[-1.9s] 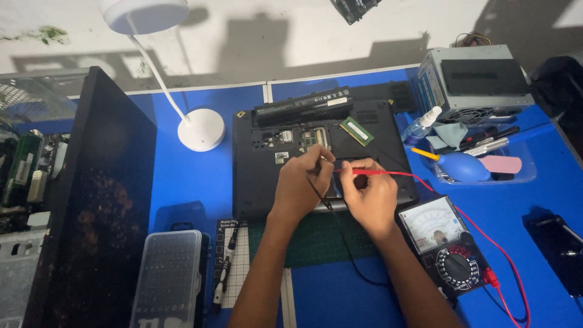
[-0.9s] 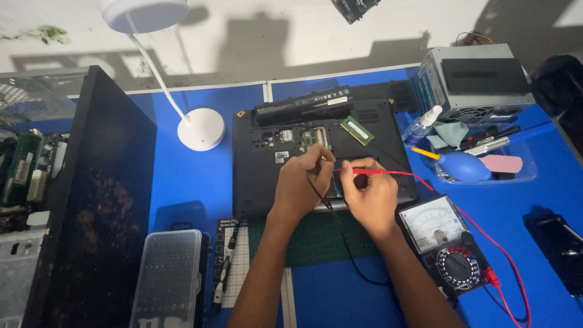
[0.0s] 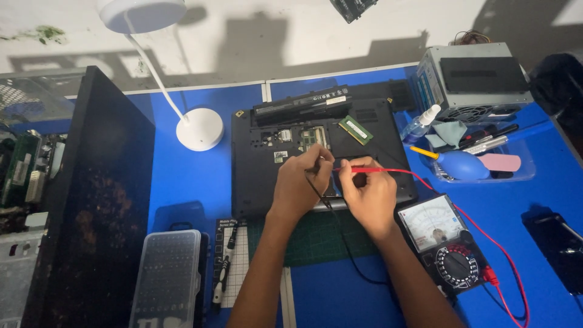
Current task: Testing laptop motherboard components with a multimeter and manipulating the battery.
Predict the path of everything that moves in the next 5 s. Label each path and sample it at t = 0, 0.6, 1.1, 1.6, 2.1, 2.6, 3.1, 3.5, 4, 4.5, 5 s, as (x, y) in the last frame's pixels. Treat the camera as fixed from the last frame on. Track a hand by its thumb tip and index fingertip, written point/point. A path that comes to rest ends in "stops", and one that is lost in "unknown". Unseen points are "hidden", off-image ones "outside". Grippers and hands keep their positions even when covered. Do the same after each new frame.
red multimeter probe: (359, 169) (358, 171) (358, 169) (359, 171) (359, 173) (355, 173) (355, 173) (354, 173) (354, 175) (390, 167) (385, 162)
black multimeter probe: (315, 166) (315, 166) (309, 164) (307, 165) stops
left hand: (325, 164)/(330, 165) (324, 166)/(329, 166) (320, 162)/(327, 161) (320, 160)/(325, 161) (318, 161)/(323, 161) (316, 163)/(317, 167) (318, 163)/(320, 167) (317, 161)/(319, 164) stops
right hand: (346, 160)/(347, 173) (343, 162)/(345, 176) (340, 162)/(343, 174) (340, 163)/(341, 173) (342, 166)/(343, 178) (337, 168)/(341, 181) (337, 166)/(341, 179) (335, 166)/(342, 181) (332, 168)/(337, 179) (385, 153)/(374, 162) (378, 148)/(370, 163)

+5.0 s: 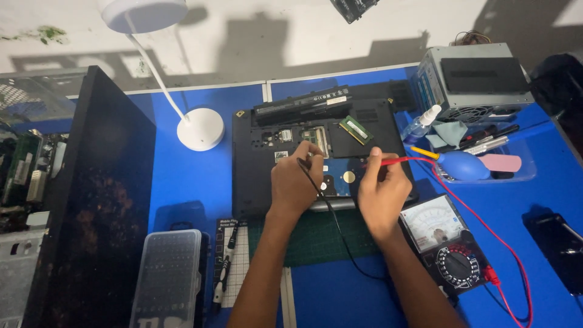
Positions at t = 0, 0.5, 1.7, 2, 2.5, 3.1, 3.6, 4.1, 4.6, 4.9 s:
red multimeter probe: (385, 162) (381, 162) (377, 164) (379, 165) (382, 165) (383, 166) (380, 168) (384, 167) (392, 165) (403, 167)
left hand: (316, 163)/(320, 162) (319, 161)/(323, 162) (314, 157)/(320, 156) (315, 157)/(320, 156) (309, 151)/(313, 153) (311, 149)/(315, 150) (312, 149)/(318, 154) (316, 150)/(322, 151) (326, 151)/(321, 166) (320, 156)/(318, 168)
right hand: (378, 148)/(370, 163) (375, 150)/(367, 164) (366, 148)/(360, 163) (368, 150)/(362, 163) (373, 150)/(365, 162) (376, 152)/(367, 157) (372, 155)/(365, 158) (378, 154)/(367, 157) (392, 151)/(375, 162) (410, 154)/(384, 161)

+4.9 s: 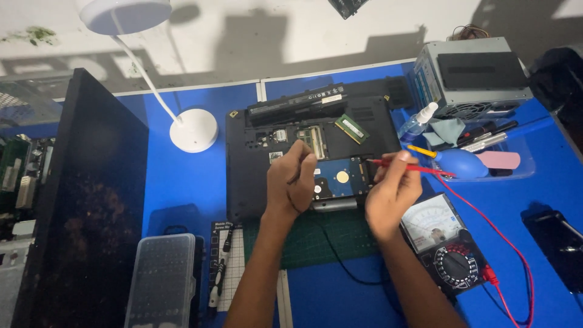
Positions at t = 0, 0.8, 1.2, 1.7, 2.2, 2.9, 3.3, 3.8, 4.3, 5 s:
red multimeter probe: (399, 166) (383, 164) (374, 165) (376, 164) (372, 162) (372, 163) (402, 157) (403, 154) (386, 164) (385, 160)
black multimeter probe: (298, 171) (311, 171) (304, 173) (308, 173) (308, 172) (310, 172) (312, 172) (326, 166) stops
left hand: (314, 156)/(312, 168) (334, 165)/(330, 159) (328, 156)/(330, 176) (329, 158)/(323, 183) (327, 155)/(323, 184) (329, 157)/(323, 184) (336, 155)/(336, 157) (349, 189)/(341, 157) (352, 180)/(339, 158) (340, 168)/(335, 154)
right hand: (405, 153)/(379, 160) (377, 150)/(360, 166) (367, 152)/(353, 173) (372, 150)/(358, 168) (364, 149)/(354, 167) (364, 150)/(355, 166) (403, 146)/(387, 142) (388, 151)/(385, 159) (367, 165)/(370, 159) (369, 170)/(373, 152)

